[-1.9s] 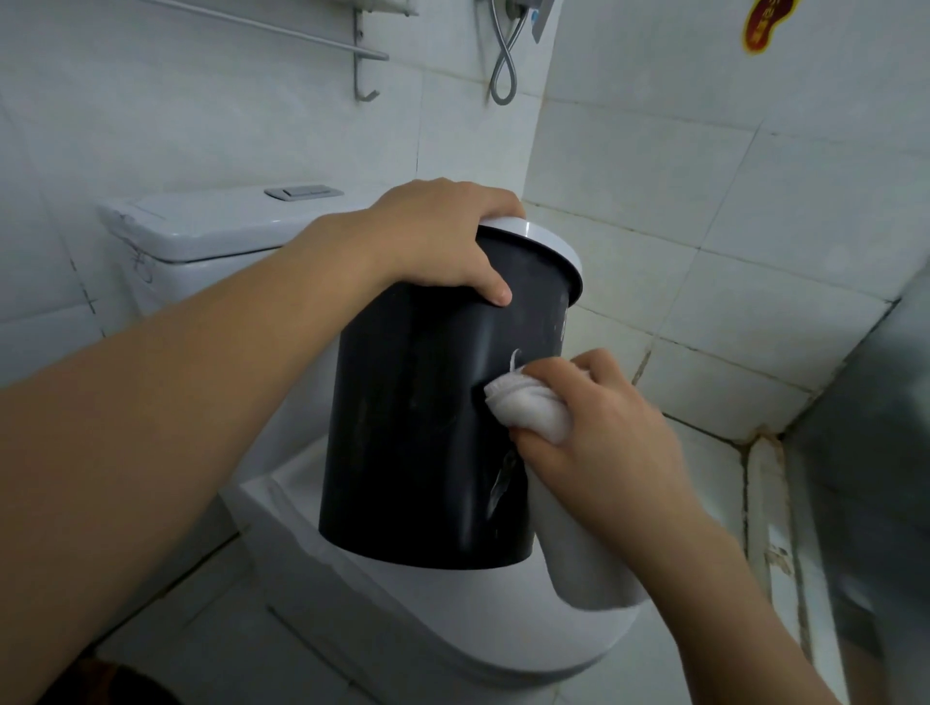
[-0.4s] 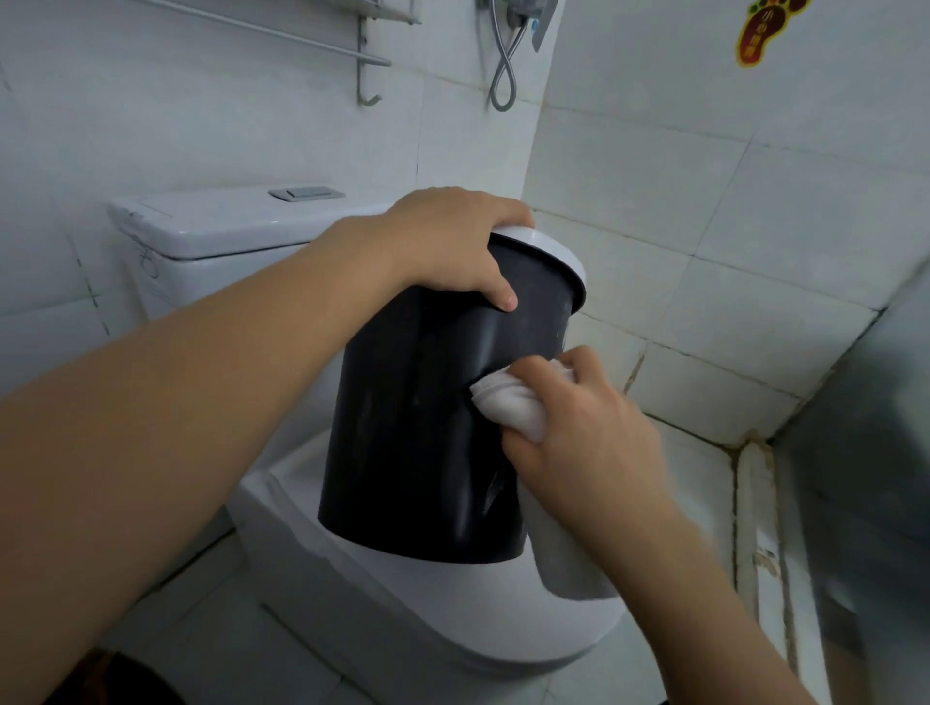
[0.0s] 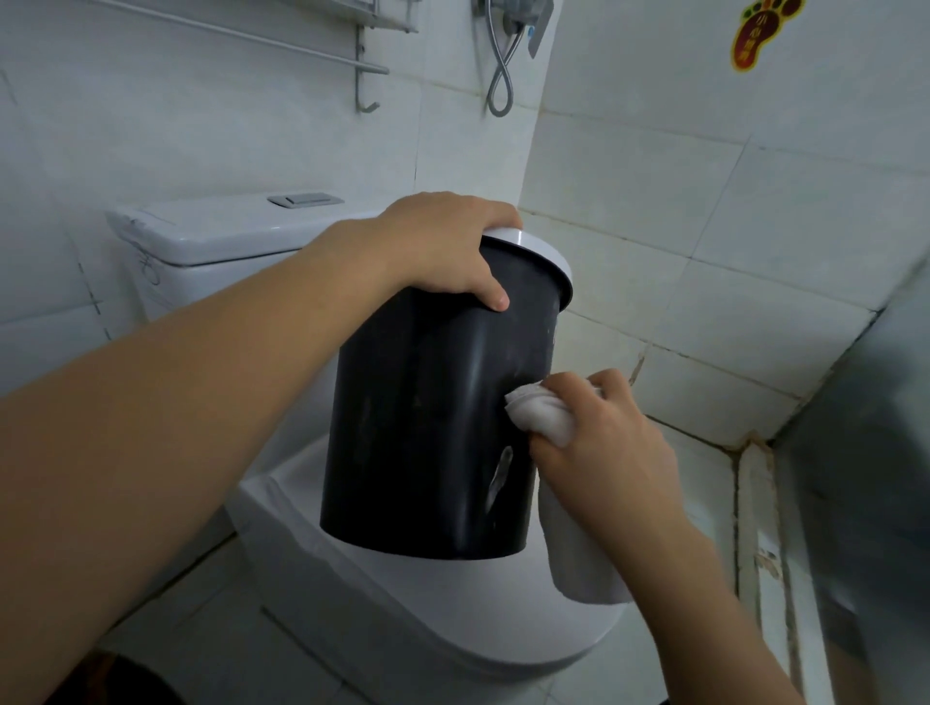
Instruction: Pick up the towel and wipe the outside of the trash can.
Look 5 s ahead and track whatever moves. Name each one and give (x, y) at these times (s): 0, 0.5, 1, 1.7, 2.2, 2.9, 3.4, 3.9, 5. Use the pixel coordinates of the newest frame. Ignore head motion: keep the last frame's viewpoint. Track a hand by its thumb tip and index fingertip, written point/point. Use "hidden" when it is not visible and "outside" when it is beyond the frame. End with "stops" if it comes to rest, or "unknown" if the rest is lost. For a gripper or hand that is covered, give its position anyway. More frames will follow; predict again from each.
black trash can with white rim: (439, 387) (440, 385) (435, 384) (430, 376) stops
white towel: (559, 501) (552, 501) (530, 500) (583, 521) (558, 530) (546, 535) (521, 554) (518, 558) (528, 606)
left hand: (508, 297)/(521, 223) (509, 300)/(519, 220) (500, 298)/(506, 225) (483, 286)/(492, 210) (500, 326)/(497, 207) (502, 327)/(499, 217) (500, 333)/(494, 220) (498, 333)/(492, 222) (508, 337)/(502, 224)
right hand: (539, 421)/(539, 390) (534, 426)/(536, 388) (509, 422)/(506, 385) (551, 437)/(553, 406) (527, 449)/(531, 411) (496, 450)/(520, 418) (480, 458)/(497, 437) (479, 478)/(493, 456) (490, 526)/(505, 500)

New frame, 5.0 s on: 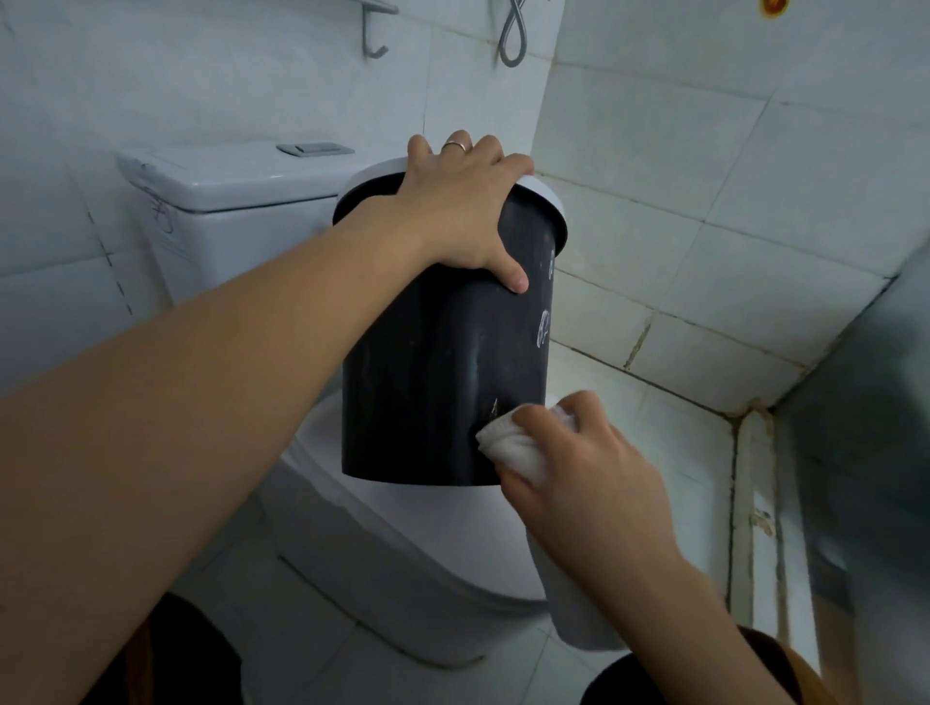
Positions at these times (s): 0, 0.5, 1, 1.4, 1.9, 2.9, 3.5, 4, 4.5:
black trash can with white rim: (448, 324) (443, 324) (445, 325) (447, 325) (444, 326) (450, 328) (464, 329) (489, 326) (487, 328)
white towel: (545, 541) (539, 541) (528, 547) (525, 522) (524, 489) (531, 508) (596, 512) (588, 494) (587, 472)
left hand: (527, 289)/(521, 172) (525, 291)/(519, 174) (526, 290)/(523, 171) (529, 291)/(525, 172) (528, 294)/(522, 174) (534, 296)/(527, 172) (529, 271)/(518, 165) (532, 266)/(534, 163) (539, 286)/(550, 175)
right hand: (508, 469)/(523, 445) (508, 456)/(524, 435) (491, 461)/(506, 436) (487, 437)/(502, 412) (478, 400)/(501, 381) (485, 421)/(503, 395) (567, 437)/(570, 405) (562, 418)/(565, 388) (554, 390)/(565, 363)

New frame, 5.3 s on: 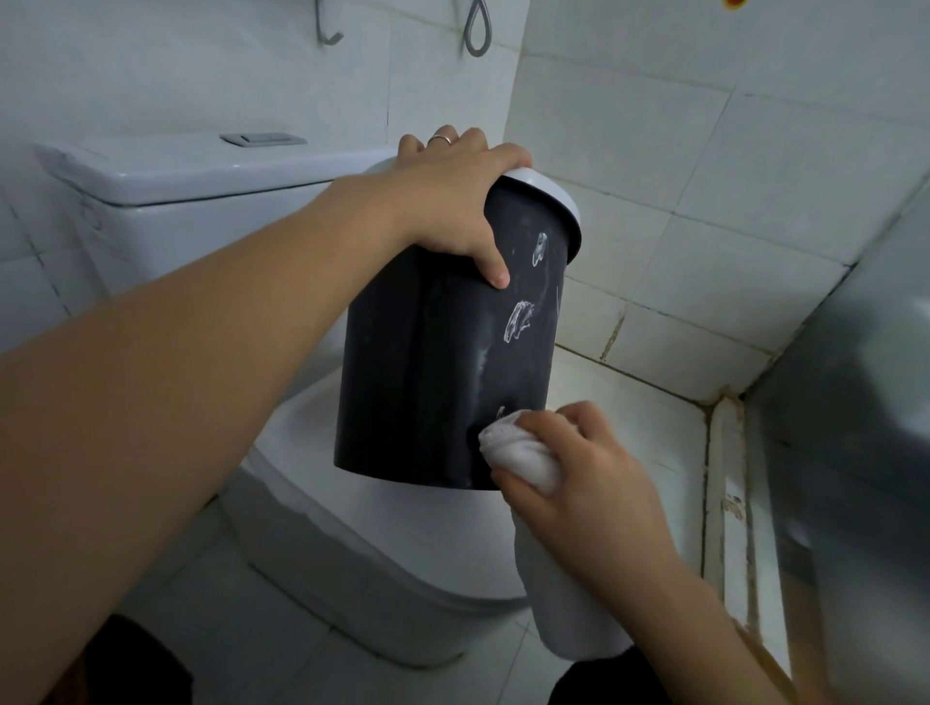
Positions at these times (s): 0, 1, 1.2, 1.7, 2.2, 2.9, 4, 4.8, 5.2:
black trash can with white rim: (449, 326) (440, 316) (441, 317) (444, 322) (437, 318) (442, 324) (429, 331) (425, 338) (430, 341)
white towel: (542, 541) (540, 546) (541, 549) (537, 568) (550, 529) (542, 518) (536, 485) (526, 480) (520, 448)
left hand: (508, 285)/(523, 169) (491, 273)/(498, 162) (494, 273)/(502, 163) (496, 277)/(509, 164) (487, 275)/(494, 161) (497, 280)/(508, 165) (482, 263)/(477, 168) (481, 272)/(471, 189) (490, 276)/(480, 190)
right hand: (497, 470)/(507, 427) (495, 466)/(506, 431) (497, 473)/(508, 437) (496, 492)/(500, 455) (518, 455)/(520, 422) (510, 442)/(515, 409) (508, 404)/(519, 371) (488, 401)/(499, 369) (485, 365)/(501, 339)

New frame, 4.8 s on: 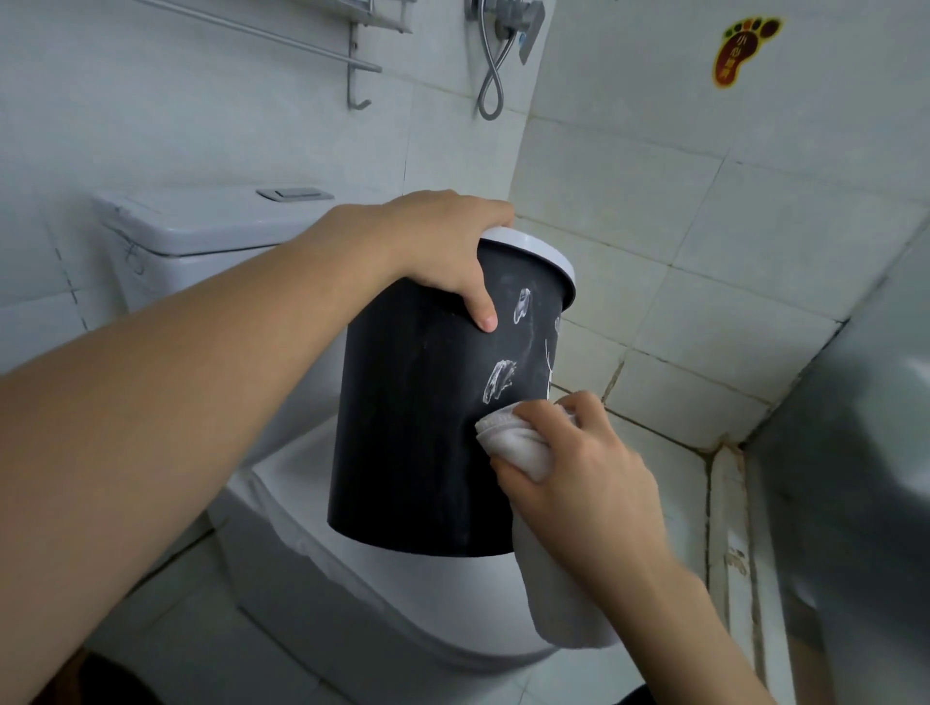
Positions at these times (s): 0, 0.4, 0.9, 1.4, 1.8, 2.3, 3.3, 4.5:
white towel: (538, 533) (533, 501) (528, 476) (545, 468) (528, 520) (550, 502) (552, 506) (530, 485)
right hand: (502, 453)/(513, 422) (500, 418)/(515, 393) (500, 394)/(520, 371) (518, 384)/(537, 362) (493, 443)/(505, 418) (524, 416)/(534, 395) (537, 420)/(544, 397) (500, 405)/(511, 375)

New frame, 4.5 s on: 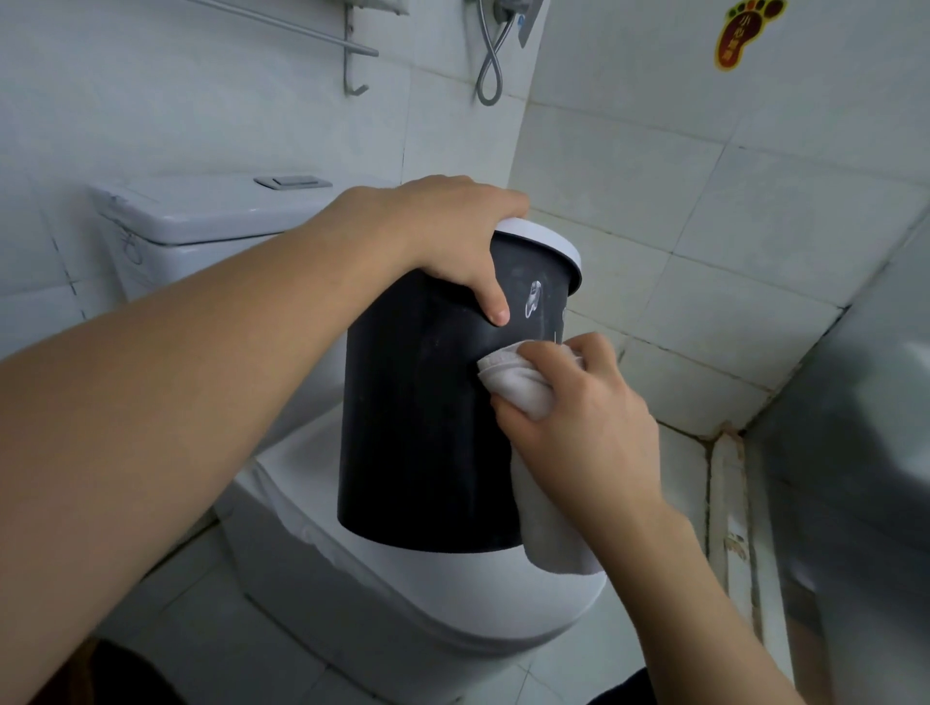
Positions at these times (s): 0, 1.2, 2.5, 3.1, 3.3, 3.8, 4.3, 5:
white towel: (535, 471) (538, 461) (546, 447) (545, 437) (551, 389) (542, 435) (546, 390) (563, 402)
left hand: (510, 322)/(498, 239) (511, 326)/(502, 242) (499, 281)/(501, 264) (505, 281)/(504, 265) (498, 278)/(504, 266) (502, 264)/(544, 233) (515, 271)/(555, 243) (516, 270)/(559, 239)
right hand: (504, 392)/(514, 362) (521, 377)/(529, 357) (521, 358)/(534, 338) (517, 344)/(528, 322) (530, 299)/(543, 279) (515, 354)/(523, 324) (527, 314)/(531, 281) (554, 315)/(561, 293)

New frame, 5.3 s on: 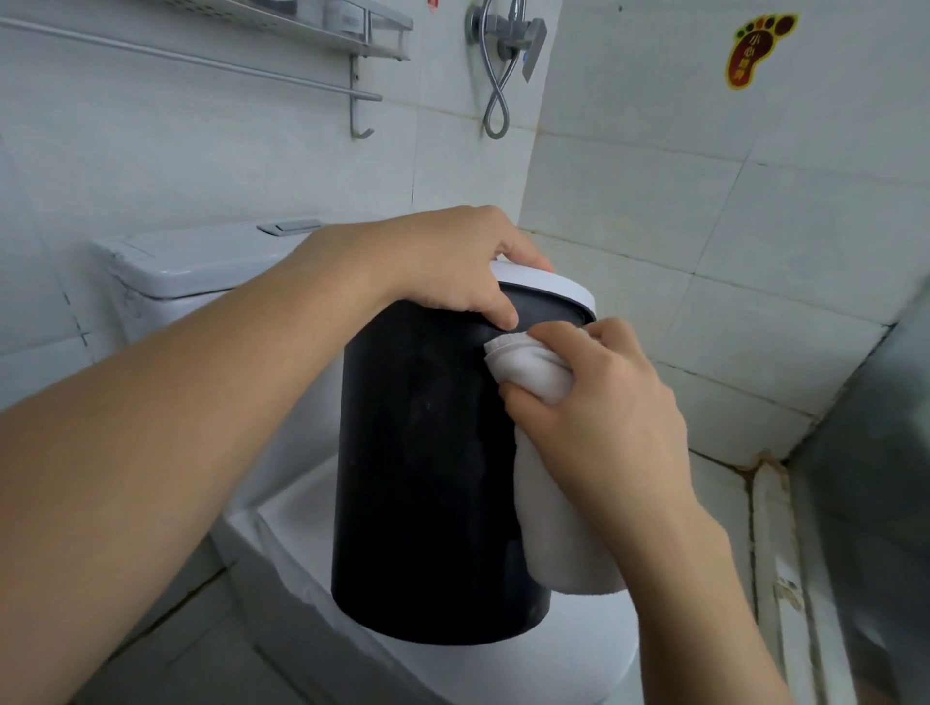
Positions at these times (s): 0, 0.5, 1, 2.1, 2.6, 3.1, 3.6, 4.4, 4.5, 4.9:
black trash can with white rim: (455, 448) (456, 451) (457, 450) (447, 430) (460, 436) (455, 440) (455, 447) stops
white towel: (543, 468) (549, 464) (555, 463) (599, 449) (573, 467) (554, 476) (554, 472) (604, 452) (601, 453) (589, 443)
left hand: (515, 315)/(561, 280) (516, 319)/(568, 288) (516, 319)/(567, 289) (468, 293)/(506, 270) (500, 291)/(513, 262) (519, 314)/(527, 275) (529, 318)/(534, 277) (517, 310)/(551, 282) (514, 307)/(550, 281) (514, 306)/(558, 282)
right hand: (515, 374)/(524, 341) (526, 370)/(534, 337) (531, 373)/(537, 335) (587, 360)/(590, 329) (552, 380)/(560, 354) (526, 385)/(532, 348) (526, 386)/(528, 344) (595, 365)/(600, 334) (587, 365)/(592, 334) (569, 351)/(575, 320)

